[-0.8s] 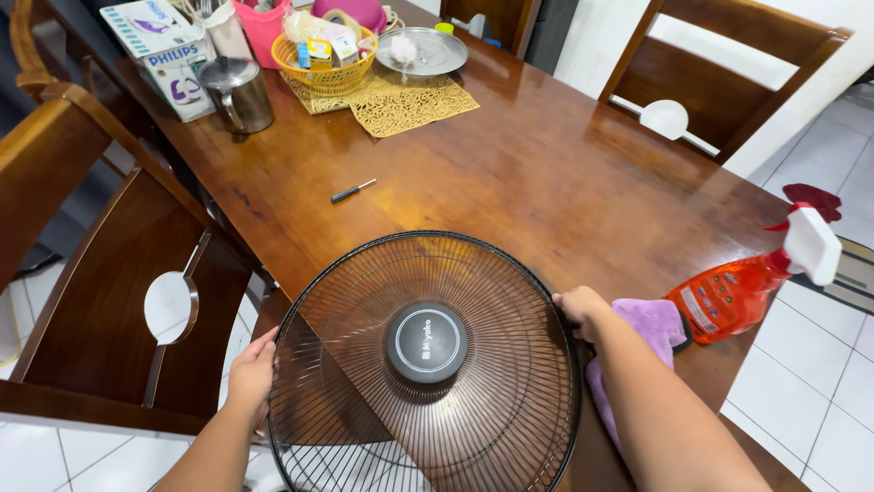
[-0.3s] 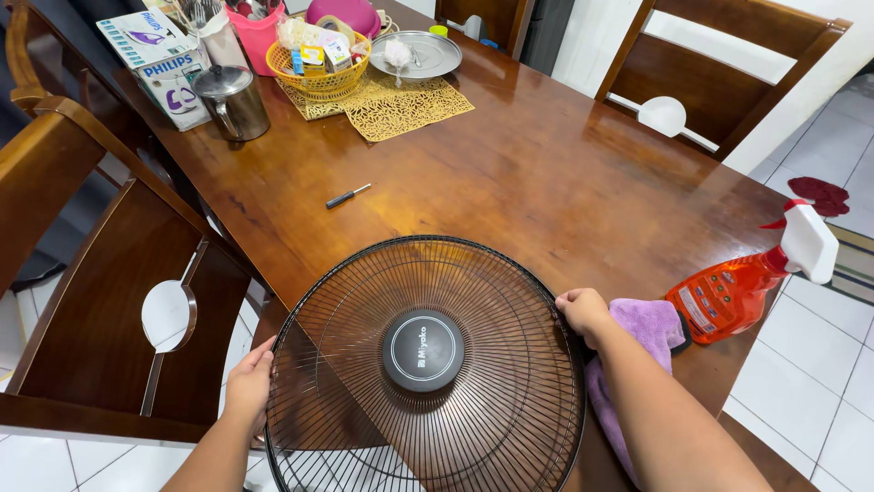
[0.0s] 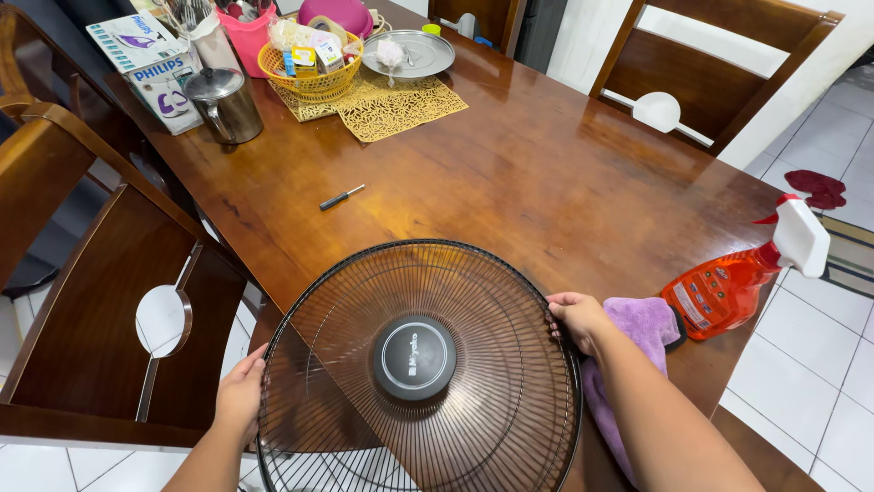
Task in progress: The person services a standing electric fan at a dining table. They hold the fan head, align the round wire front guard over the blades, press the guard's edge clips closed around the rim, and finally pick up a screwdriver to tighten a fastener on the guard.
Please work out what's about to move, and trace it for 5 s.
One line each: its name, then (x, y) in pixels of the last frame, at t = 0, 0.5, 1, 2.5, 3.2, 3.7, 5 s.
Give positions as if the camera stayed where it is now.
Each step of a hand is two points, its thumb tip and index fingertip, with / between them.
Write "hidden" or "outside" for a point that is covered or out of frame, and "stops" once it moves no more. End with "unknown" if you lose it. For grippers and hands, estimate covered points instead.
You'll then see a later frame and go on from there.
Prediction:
round black wire fan guard: (418, 380) (414, 391) (412, 393) (416, 342) (438, 319) (442, 325) (459, 323)
left hand: (263, 359)/(272, 342) (256, 380)/(264, 360) (252, 381)/(262, 363) (276, 359)/(274, 359) (320, 361)/(308, 365) (323, 365)/(307, 368) (328, 407)/(337, 390)
right hand: (547, 303)/(539, 300) (553, 316)/(541, 318) (559, 329)/(550, 332) (555, 422)/(559, 397) (519, 442)/(556, 408) (403, 486)/(392, 469) (414, 454)/(402, 436)

